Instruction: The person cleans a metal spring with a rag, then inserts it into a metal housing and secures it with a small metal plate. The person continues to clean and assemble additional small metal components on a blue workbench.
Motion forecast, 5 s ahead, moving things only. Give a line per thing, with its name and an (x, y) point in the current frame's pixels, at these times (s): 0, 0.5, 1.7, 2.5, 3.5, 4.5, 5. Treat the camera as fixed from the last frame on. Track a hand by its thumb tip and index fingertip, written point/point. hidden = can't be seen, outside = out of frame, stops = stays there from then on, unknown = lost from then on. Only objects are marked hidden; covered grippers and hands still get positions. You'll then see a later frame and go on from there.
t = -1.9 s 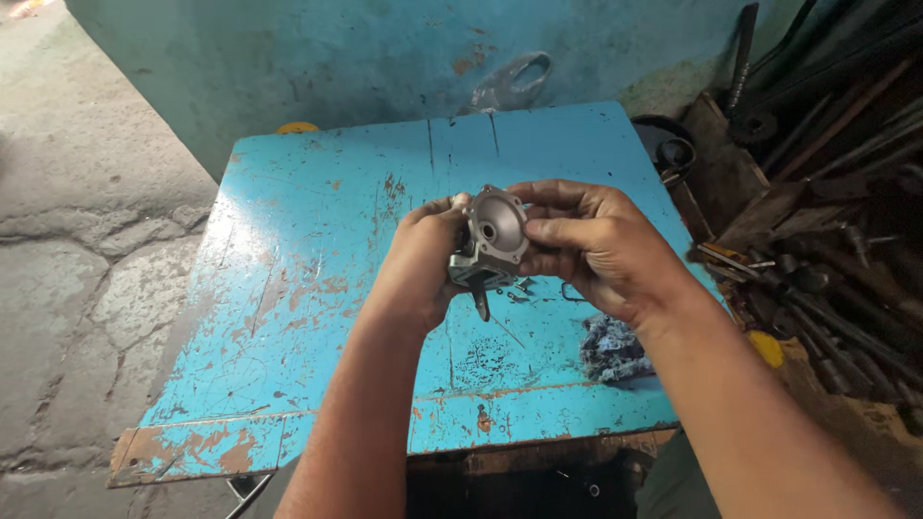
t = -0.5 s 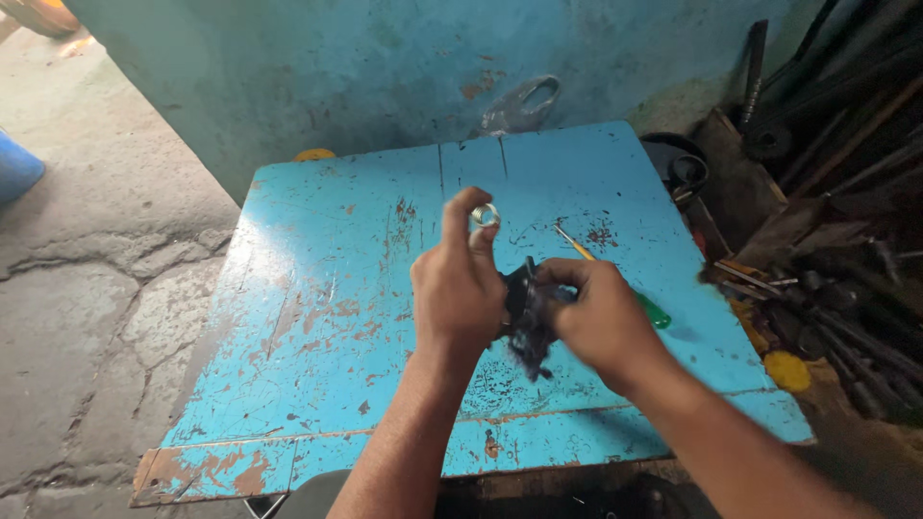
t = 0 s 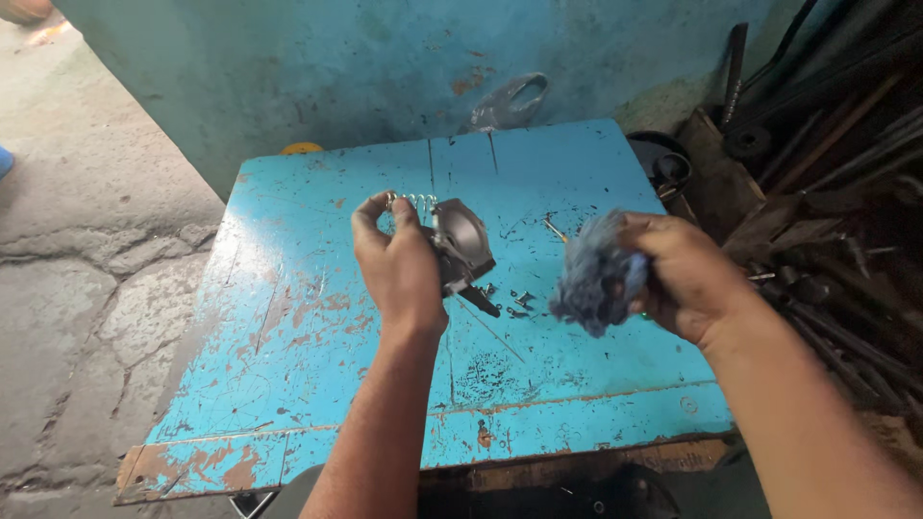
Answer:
grey metal pump housing with lever: (460, 248) (465, 239) (408, 320) hidden (403, 339) (487, 331) (475, 337)
metal coil spring: (412, 200) (400, 198) (359, 243) (471, 259) (498, 276) (543, 276) (569, 276)
dirty blue rag: (597, 274) (605, 357) stops
left hand: (401, 197)/(395, 192) (390, 201)/(379, 203) (368, 247)/(353, 237) (467, 246)/(455, 242) (420, 249)/(391, 261) (469, 341)/(487, 272) (446, 344)/(479, 270)
right hand: (609, 233)/(593, 241) (500, 288)/(498, 303) (429, 343)/(457, 333) (538, 335)/(555, 286) (496, 295)/(475, 264) (579, 274)/(620, 262) (537, 226)/(531, 270)

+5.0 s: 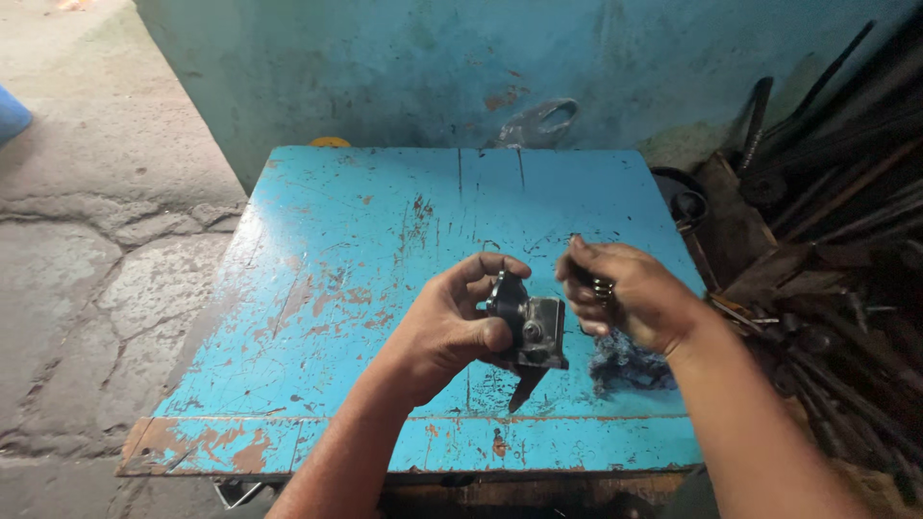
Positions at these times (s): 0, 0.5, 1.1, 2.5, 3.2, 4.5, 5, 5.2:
grey metal pump housing with lever: (525, 330) (509, 295) (516, 291) (523, 258) (502, 273) (509, 270) stops
metal coil spring: (601, 287) hidden hidden (596, 298) (565, 311) (569, 311) (564, 292) (564, 289)
left hand: (501, 332)/(521, 271) (487, 255)/(525, 254) (485, 246)/(536, 259) (421, 198)/(554, 217) (401, 191)/(515, 208) (411, 192)/(523, 217) (411, 213)/(506, 214) (414, 209)/(507, 219)
right hand: (575, 236)/(563, 278) (523, 268)/(505, 308) (537, 260)/(534, 315) (523, 287)/(541, 240) (501, 307)/(520, 243) (504, 304)/(524, 255) (505, 303)/(507, 260) (508, 304)/(512, 265)

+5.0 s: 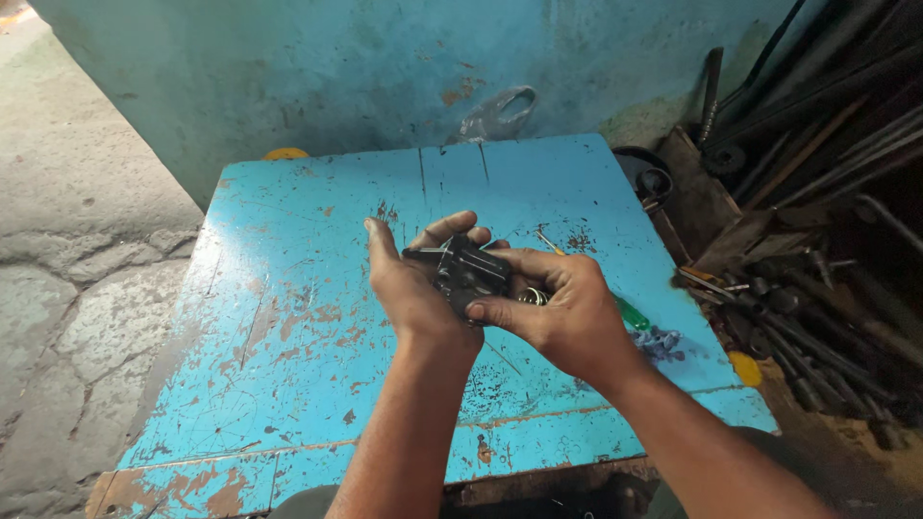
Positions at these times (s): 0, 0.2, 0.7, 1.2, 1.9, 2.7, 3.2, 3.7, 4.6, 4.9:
grey metal pump housing with lever: (469, 271) (472, 274) (423, 322) (395, 350) (404, 359) stops
metal coil spring: (532, 298) (534, 295) (560, 294) (510, 296) (460, 362) (458, 374) (455, 384) stops
pump part with red diaphragm and stem: hidden hidden hidden hidden hidden hidden hidden hidden (555, 512) outside
left hand: (367, 227)/(467, 220) (370, 224)/(468, 224) (422, 298)/(399, 315) (405, 323)/(377, 305) (381, 295)/(372, 297) (383, 290)/(373, 291) unknown
right hand: (473, 314)/(473, 268) (477, 314)/(478, 272) (533, 268)/(519, 249) (487, 321)/(476, 288) (464, 372)/(447, 353) (463, 374)/(449, 344) (610, 372)/(623, 370) outside/(643, 511) outside/(558, 485) outside

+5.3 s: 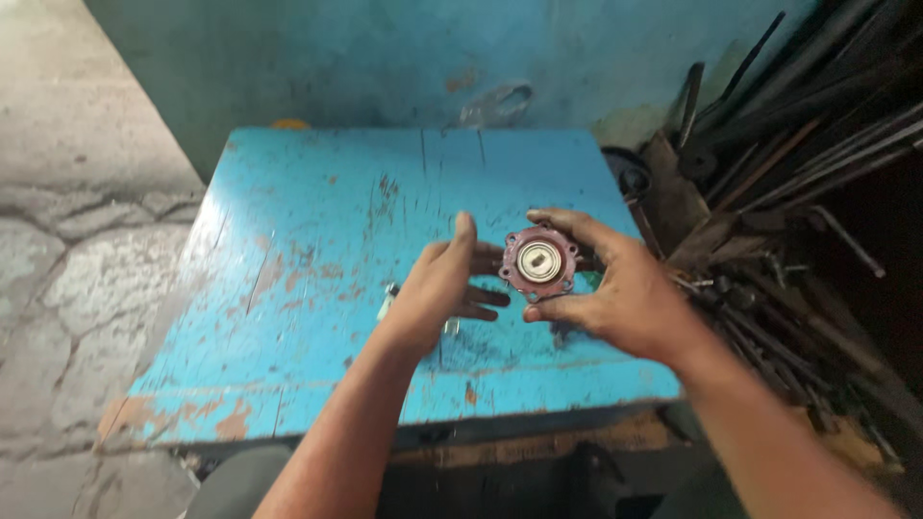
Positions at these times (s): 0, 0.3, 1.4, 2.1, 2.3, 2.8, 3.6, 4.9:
dirty blue rag: (562, 329) (577, 312) (609, 275) (492, 294) (484, 294) (564, 227) (561, 243) (552, 259)
pump part with red diaphragm and stem: (539, 262) (565, 235) (520, 223) (463, 223) (458, 218) (474, 215) (521, 240) (476, 241)
left hand: (469, 217)/(502, 252) (523, 218)/(555, 222) (497, 227)/(506, 203) (433, 232)/(448, 206) (434, 230)/(437, 203) (455, 223)/(461, 195) (506, 219)/(511, 222) (431, 198)/(477, 213)
right hand: (528, 328)/(531, 224) (556, 274)/(560, 199) (623, 267)/(606, 244) (507, 293)/(484, 265) (485, 334)/(477, 242) (555, 247)/(551, 201) (538, 255)/(541, 225) (553, 249)/(548, 240)

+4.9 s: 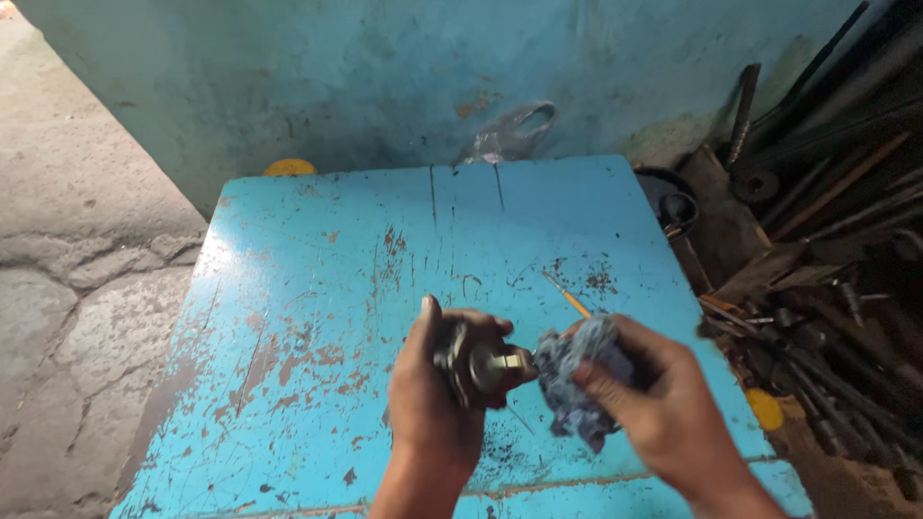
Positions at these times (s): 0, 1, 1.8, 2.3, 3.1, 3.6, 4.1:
dirty blue rag: (581, 378) (566, 388) (580, 451) (696, 353) (686, 459) (669, 463) (633, 447)
pump part with red diaphragm and stem: (479, 362) (507, 387) (510, 381) (510, 365) (562, 435) (582, 457) (574, 479)
left hand: (419, 304)/(479, 323) (471, 307)/(518, 348) (476, 379)/(499, 338) (437, 306)/(515, 323) (510, 317)/(587, 392) (543, 330)/(598, 416) (579, 347)/(608, 439)
right hand: (582, 372)/(574, 351) (550, 408)/(518, 374) (573, 382)/(542, 394) (766, 309)/(691, 288) (664, 416)/(647, 389) (630, 464)/(636, 447) (625, 503)/(595, 514)

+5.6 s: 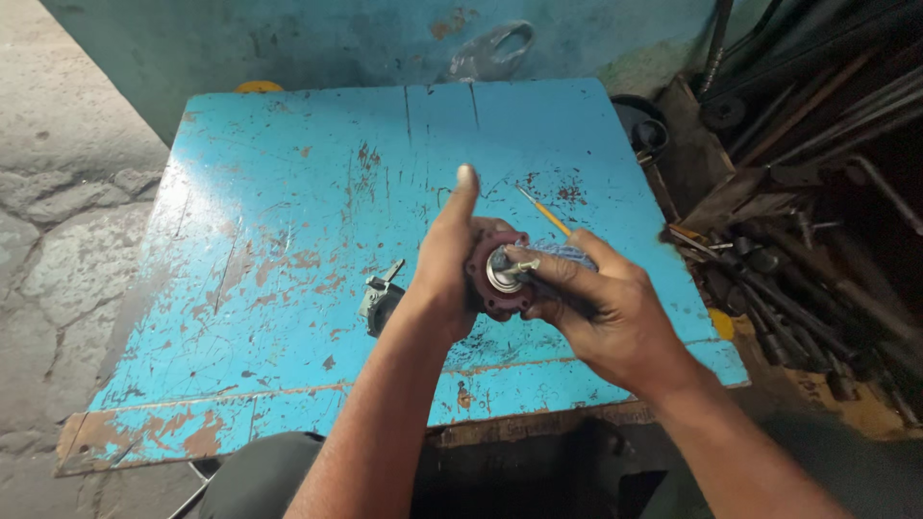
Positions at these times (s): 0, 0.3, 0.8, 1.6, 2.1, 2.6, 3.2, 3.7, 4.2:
dirty blue rag: (562, 262) (552, 266) (622, 237) (573, 260) (587, 254) (556, 267) (614, 257) (575, 271) (571, 279)
pump part with red diaphragm and stem: (502, 271) (489, 257) (558, 260) (516, 273) (526, 271) (500, 269) (544, 257) (517, 265) (512, 263)
left hand: (459, 174)/(513, 246) (405, 210)/(470, 222) (491, 195)/(518, 224) (435, 188)/(505, 227) (476, 197)/(502, 225) (445, 193)/(511, 247) (458, 190)/(561, 225) (439, 217)/(530, 230) (433, 215)/(525, 221)
right hand: (526, 311)/(513, 258) (507, 303)/(503, 248) (581, 301)/(578, 248) (533, 314)/(526, 261) (534, 321)/(534, 250) (537, 307)/(525, 269) (572, 300)/(562, 244) (557, 303)/(540, 259) (531, 310)/(534, 257)

